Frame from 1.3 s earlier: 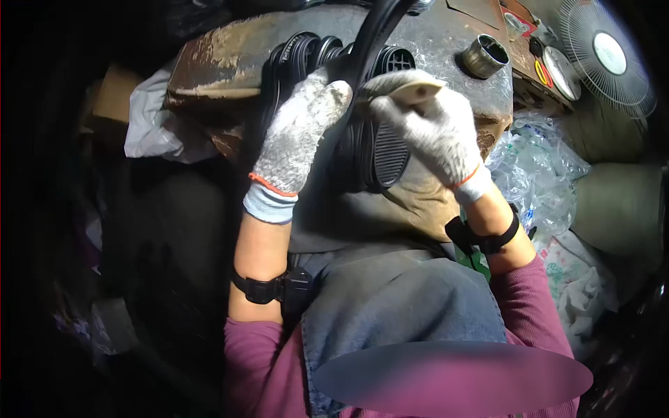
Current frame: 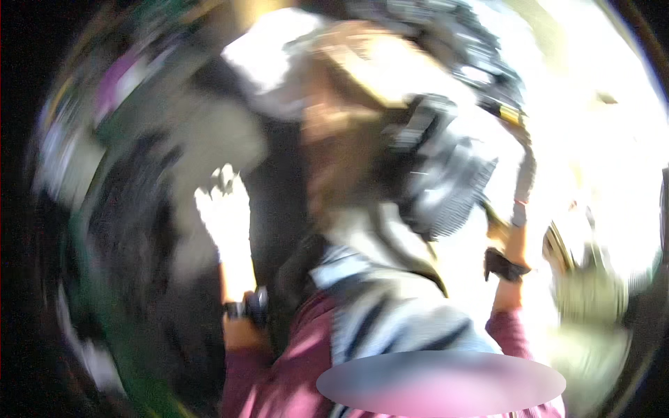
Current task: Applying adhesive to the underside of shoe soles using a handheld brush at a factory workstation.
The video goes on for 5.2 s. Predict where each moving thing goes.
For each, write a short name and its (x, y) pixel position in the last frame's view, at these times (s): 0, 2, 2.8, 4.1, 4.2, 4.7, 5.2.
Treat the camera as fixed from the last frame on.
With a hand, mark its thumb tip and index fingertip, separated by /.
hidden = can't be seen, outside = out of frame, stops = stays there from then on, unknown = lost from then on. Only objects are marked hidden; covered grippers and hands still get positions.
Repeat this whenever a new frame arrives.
wooden-handled glue brush: (507, 113) (577, 182) (520, 224) (570, 191) (565, 186) (522, 197) (512, 211)
black rubber shoe sole: (462, 183) (516, 177) (505, 165) (496, 186) (499, 190) (507, 172) (507, 156)
left hand: (207, 185)/(224, 165) (520, 154)/(538, 186) (508, 139)/(520, 171) (503, 157)/(525, 194) (506, 162)/(525, 197) (510, 190)/(520, 187) (508, 124)/(518, 156)
right hand: (571, 262)/(576, 244) (582, 204)/(583, 195) (518, 229)/(523, 216) (570, 191)/(575, 189) (561, 190)/(565, 187) (515, 208)/(525, 194) (515, 214)/(516, 204)

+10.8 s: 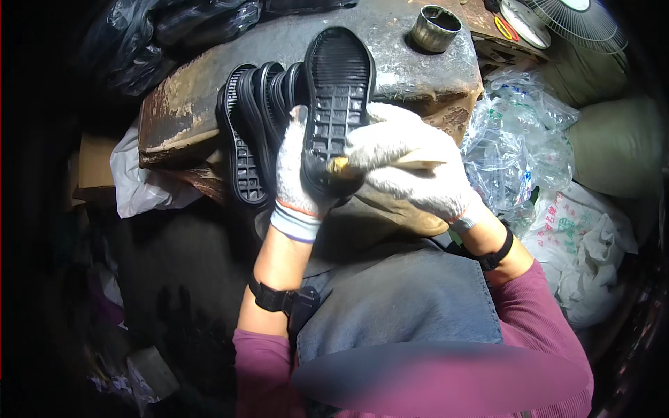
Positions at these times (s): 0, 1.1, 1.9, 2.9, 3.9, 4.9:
wooden-handled glue brush: (361, 164) (407, 44) (346, 79) (353, 175) (387, 32) (345, 63)
black rubber shoe sole: (337, 110) (349, 124) (338, 125) (303, 85) (339, 98) (342, 129)
left hand: (297, 112)/(349, 103) (300, 125)/(345, 131) (290, 124)/(353, 124) (244, 98)/(310, 63) (300, 118)/(337, 117) (300, 125)/(368, 127)
right hand: (371, 183)/(364, 166) (405, 53)/(404, 45) (361, 99)/(350, 79) (376, 194)/(359, 175) (381, 43)/(392, 39) (357, 70)/(351, 59)

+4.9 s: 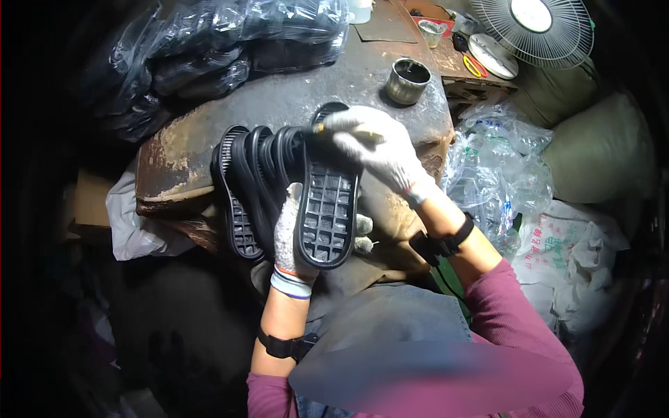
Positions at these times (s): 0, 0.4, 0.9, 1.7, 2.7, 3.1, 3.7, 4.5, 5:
wooden-handled glue brush: (329, 129) (332, 133) (310, 231) (322, 191) (306, 98) (420, 59) (419, 69) (454, 63) (388, 61)
black rubber shoe sole: (329, 188) (331, 186) (301, 159) (287, 130) hidden hidden hidden hidden hidden
black rubber shoe sole: (300, 161) (300, 161) (300, 161) (300, 161) (300, 161) (300, 161) (312, 195) (296, 105) (348, 147)
left hand: (292, 185)/(352, 186) (293, 184)/(349, 183) (285, 183)/(313, 159) (275, 199)/(276, 189) outside (317, 182)/(324, 161) (335, 176)/(333, 178) (253, 124)/(319, 99) (301, 149)/(357, 146)
right hand: (340, 135)/(335, 125) (337, 144)/(331, 135) (329, 237)/(314, 225) (317, 208)/(310, 192) (381, 103)/(362, 92) (424, 62)/(423, 49) (417, 71)/(416, 69) (467, 71)/(461, 66) (400, 67)/(394, 57)

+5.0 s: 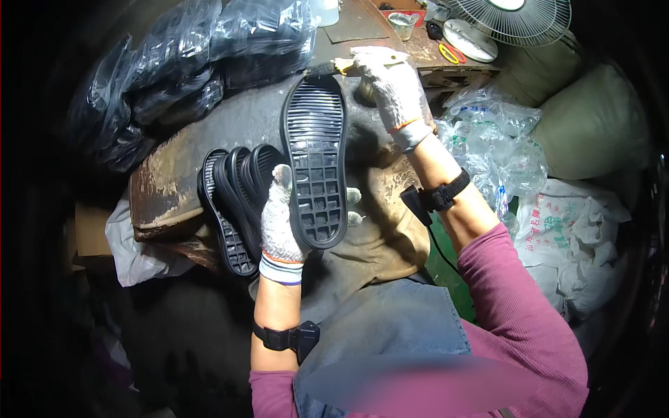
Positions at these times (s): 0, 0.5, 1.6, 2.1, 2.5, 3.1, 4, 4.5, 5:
wooden-handled glue brush: (350, 65) (324, 203) (342, 79) (309, 134) (298, 145) (337, 234) (322, 120) (327, 68) (363, 78)
black rubber shoe sole: (316, 162) (288, 150) (313, 173) (308, 183) (302, 182) (261, 168) (270, 238) hidden hidden
left hand: (273, 168)/(327, 158) (257, 154)/(307, 144) (269, 177)/(325, 175) (269, 186)/(316, 174) (269, 184)/(307, 162) (214, 191)/(280, 158) (240, 268)/(265, 248) outside (298, 252)/(276, 250)
right hand: (363, 69)/(356, 59) (332, 197)/(325, 184) (338, 86)/(339, 78) (316, 149)/(306, 136) (310, 154)/(299, 144) (350, 240)/(332, 226) (328, 111)/(325, 102) (355, 71)/(333, 59) (384, 78)/(378, 65)

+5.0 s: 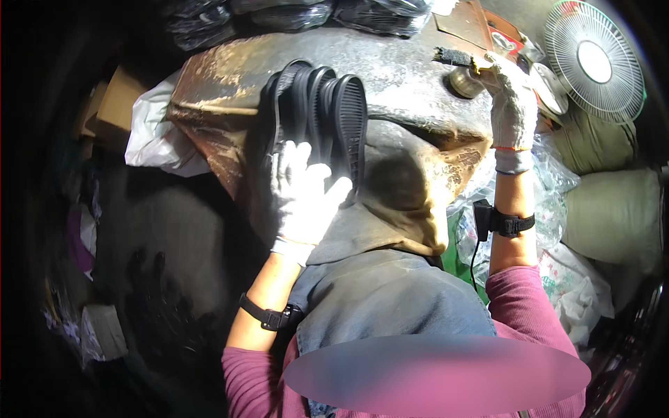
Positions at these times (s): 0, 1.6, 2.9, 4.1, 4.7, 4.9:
wooden-handled glue brush: (476, 65) (449, 56) (458, 72) (427, 64) (364, 143) (385, 159)
black rubber shoe sole: (348, 136) (364, 111) (383, 103) (371, 123) (354, 96) (335, 75)
left hand: (341, 185)/(321, 173) (327, 99)/(376, 114) (354, 91)/(374, 91) (332, 109)/(378, 114) (321, 96)/(362, 94) (284, 81)/(353, 81)
right hand: (494, 74)/(491, 62) (468, 67)/(465, 56) (455, 77)/(457, 67) (425, 81)/(422, 69) (376, 161)/(369, 142) (398, 174)/(391, 155)

